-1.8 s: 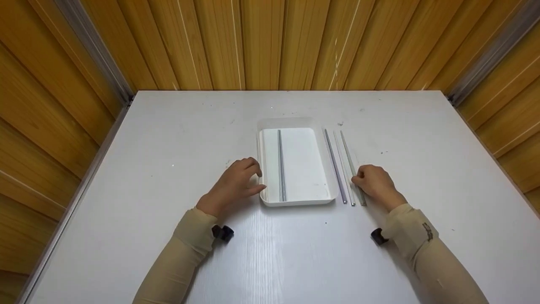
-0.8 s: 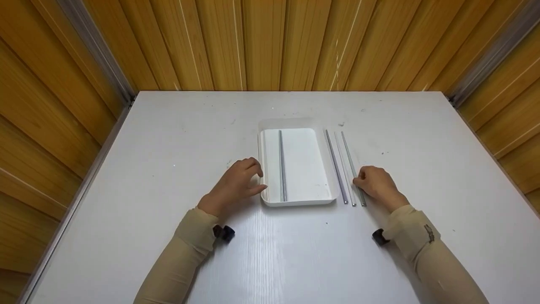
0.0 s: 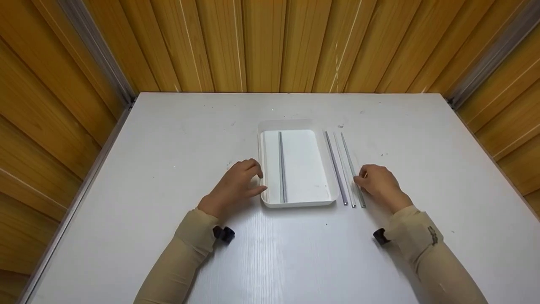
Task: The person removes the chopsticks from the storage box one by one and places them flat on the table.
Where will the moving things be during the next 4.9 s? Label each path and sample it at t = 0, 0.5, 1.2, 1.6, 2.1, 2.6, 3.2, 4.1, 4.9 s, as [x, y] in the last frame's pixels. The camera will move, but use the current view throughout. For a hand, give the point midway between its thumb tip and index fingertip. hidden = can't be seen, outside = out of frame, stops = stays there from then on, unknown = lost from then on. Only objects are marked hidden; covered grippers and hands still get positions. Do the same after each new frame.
right hand: [363, 183] [356, 179] [342, 172] [329, 171] [316, 175] [304, 180] [296, 185] [291, 187] [291, 187]

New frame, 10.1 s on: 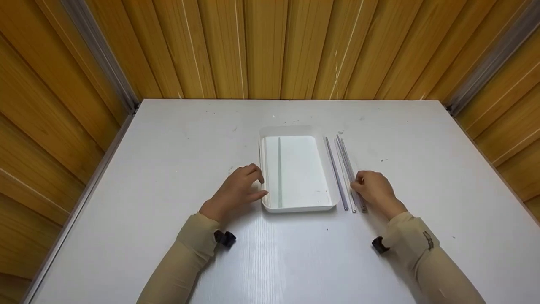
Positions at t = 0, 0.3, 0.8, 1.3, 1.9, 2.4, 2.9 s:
purple chopstick: [349, 170] [352, 172] [356, 173] stops

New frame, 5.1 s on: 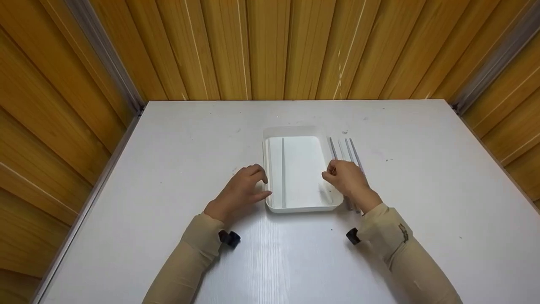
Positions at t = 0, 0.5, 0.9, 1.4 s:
right hand: [331, 179] [321, 183] [311, 185] [300, 189]

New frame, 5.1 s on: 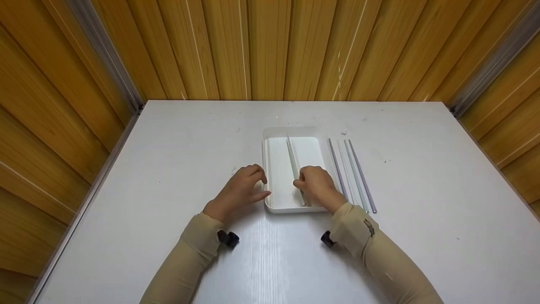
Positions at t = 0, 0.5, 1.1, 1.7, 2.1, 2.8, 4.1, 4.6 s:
pale green chopstick: [295, 168] [303, 166] [314, 165] [323, 164] [330, 164] [337, 166] [354, 170] [358, 171]
right hand: [304, 187] [311, 185] [323, 184] [333, 182] [340, 181] [348, 182] [365, 188] [370, 188]

